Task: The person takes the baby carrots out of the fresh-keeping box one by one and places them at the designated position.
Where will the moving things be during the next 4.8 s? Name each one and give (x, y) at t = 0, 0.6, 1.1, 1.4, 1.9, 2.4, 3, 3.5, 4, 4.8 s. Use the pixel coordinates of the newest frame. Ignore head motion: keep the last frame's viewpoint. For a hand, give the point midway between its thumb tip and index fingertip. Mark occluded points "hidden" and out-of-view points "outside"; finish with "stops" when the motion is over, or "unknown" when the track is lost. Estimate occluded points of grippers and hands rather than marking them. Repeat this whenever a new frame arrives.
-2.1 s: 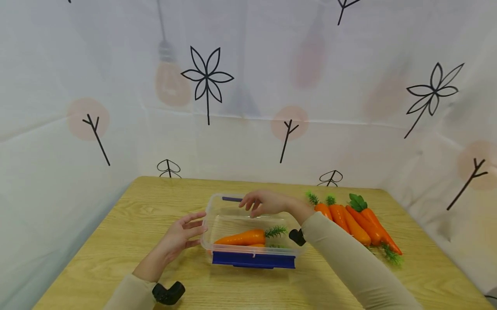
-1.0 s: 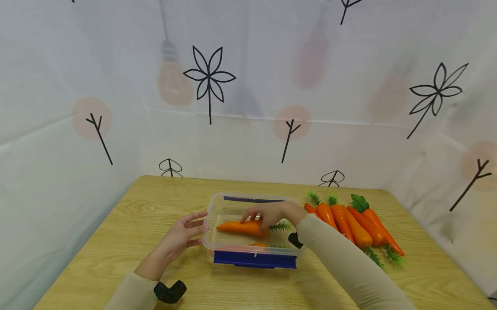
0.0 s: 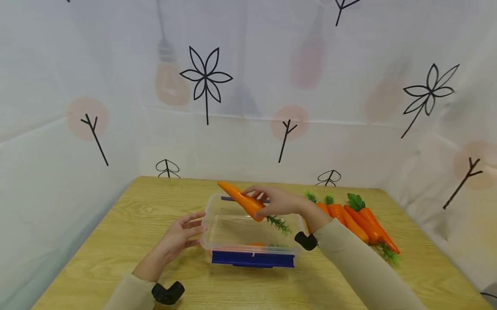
orange toy carrot with green leaves: (245, 202) (270, 185) (296, 191) (313, 197) (337, 204) (363, 210) (385, 215) (389, 228) (391, 232) (393, 235)
right hand: (254, 206) (279, 195) (307, 201) (324, 206) (349, 214) (375, 219) (397, 223) (401, 231) (401, 231) (382, 207)

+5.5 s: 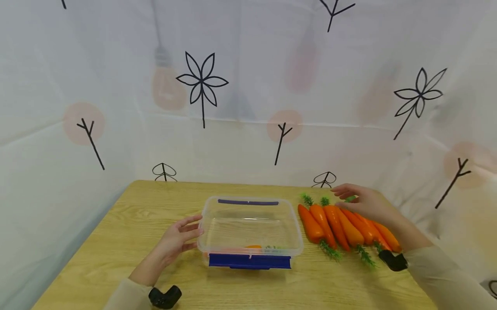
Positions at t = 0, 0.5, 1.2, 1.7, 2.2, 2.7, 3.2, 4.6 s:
orange toy carrot with green leaves: (248, 249) (248, 249) (248, 249) (248, 249) (248, 249) (244, 251) (245, 248) (277, 189)
right hand: (340, 198) (320, 196) (288, 197) (263, 203) (245, 222) (247, 249) (252, 248) (286, 198)

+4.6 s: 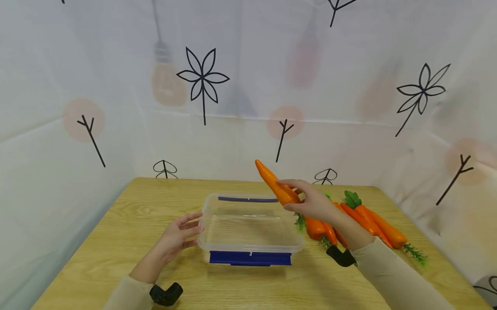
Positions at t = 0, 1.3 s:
orange toy carrot with green leaves: (278, 186) (358, 200)
right hand: (288, 195) (367, 208)

